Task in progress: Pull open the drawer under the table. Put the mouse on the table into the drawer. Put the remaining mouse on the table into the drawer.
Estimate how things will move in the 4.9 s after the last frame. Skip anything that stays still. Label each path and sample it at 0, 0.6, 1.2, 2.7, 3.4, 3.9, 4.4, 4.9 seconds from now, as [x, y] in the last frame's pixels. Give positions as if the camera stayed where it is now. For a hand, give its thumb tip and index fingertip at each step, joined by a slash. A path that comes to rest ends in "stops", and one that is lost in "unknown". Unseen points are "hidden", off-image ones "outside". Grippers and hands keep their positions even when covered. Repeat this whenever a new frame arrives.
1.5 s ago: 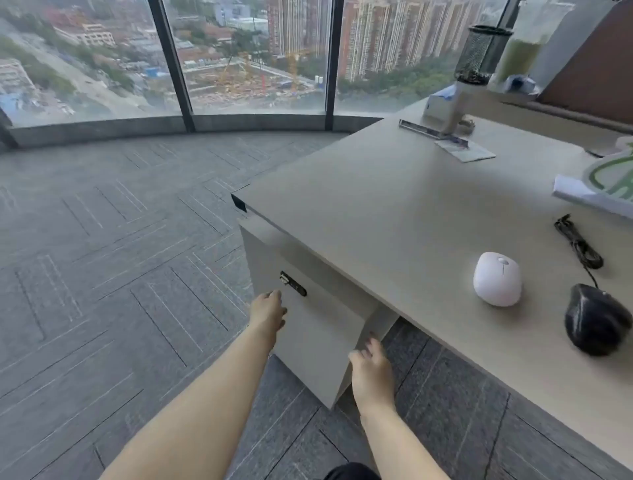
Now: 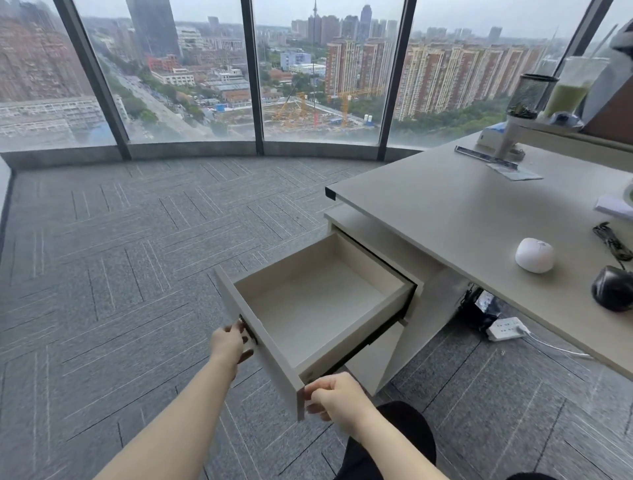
beige cabinet drawer: [312, 309] [328, 291] stops
rounded pinkish-white mouse: [535, 255] [535, 255] [519, 232] hidden [306, 299] stops
black wired mouse: [613, 288] [613, 288] [608, 252] [351, 313] [359, 305] stops
slim white mouse: hidden outside outside hidden outside outside [439, 203] [285, 284]
black wired mouse: hidden outside outside hidden outside outside outside [352, 275]
left hand: [238, 325]/[243, 329] [505, 245]/[499, 228] [534, 238]/[516, 212] [321, 273]/[312, 266] outside outside [454, 215]/[441, 186] [286, 292]/[279, 277]
right hand: [316, 400]/[298, 402] [578, 269]/[589, 245] [598, 263]/[607, 238] [354, 295]/[352, 284] outside outside outside [348, 279]/[353, 263]

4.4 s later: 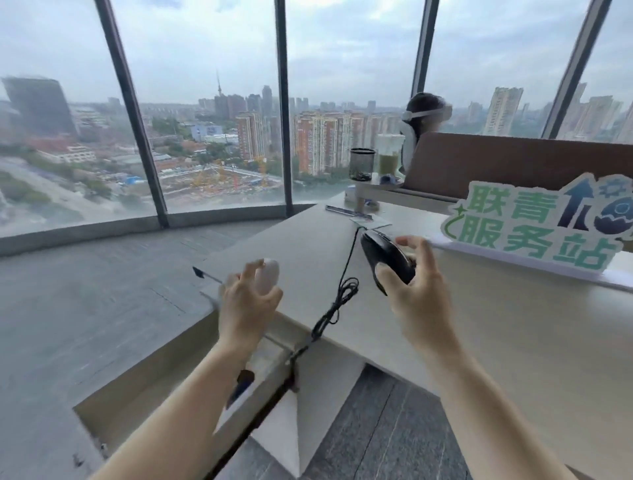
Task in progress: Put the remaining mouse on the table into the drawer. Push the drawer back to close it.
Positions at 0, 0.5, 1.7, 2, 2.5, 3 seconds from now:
beige cabinet drawer: [173, 396] [173, 396] [163, 416] [164, 418] [202, 377] [237, 342]
slim white mouse: [264, 277] [135, 392] [126, 446] [126, 446] [126, 446] hidden
black wired mouse: [388, 260] [198, 365] [174, 435] [174, 435] [174, 435] hidden
left hand: [274, 287]/[263, 261] [134, 402]/[131, 384] [56, 470]/[72, 447] [85, 476]/[101, 444] [175, 404]/[183, 376] [235, 344]/[238, 337]
right hand: [378, 264]/[389, 241] [193, 372]/[202, 350] outside outside [217, 427]/[244, 403] [271, 365]/[307, 355]

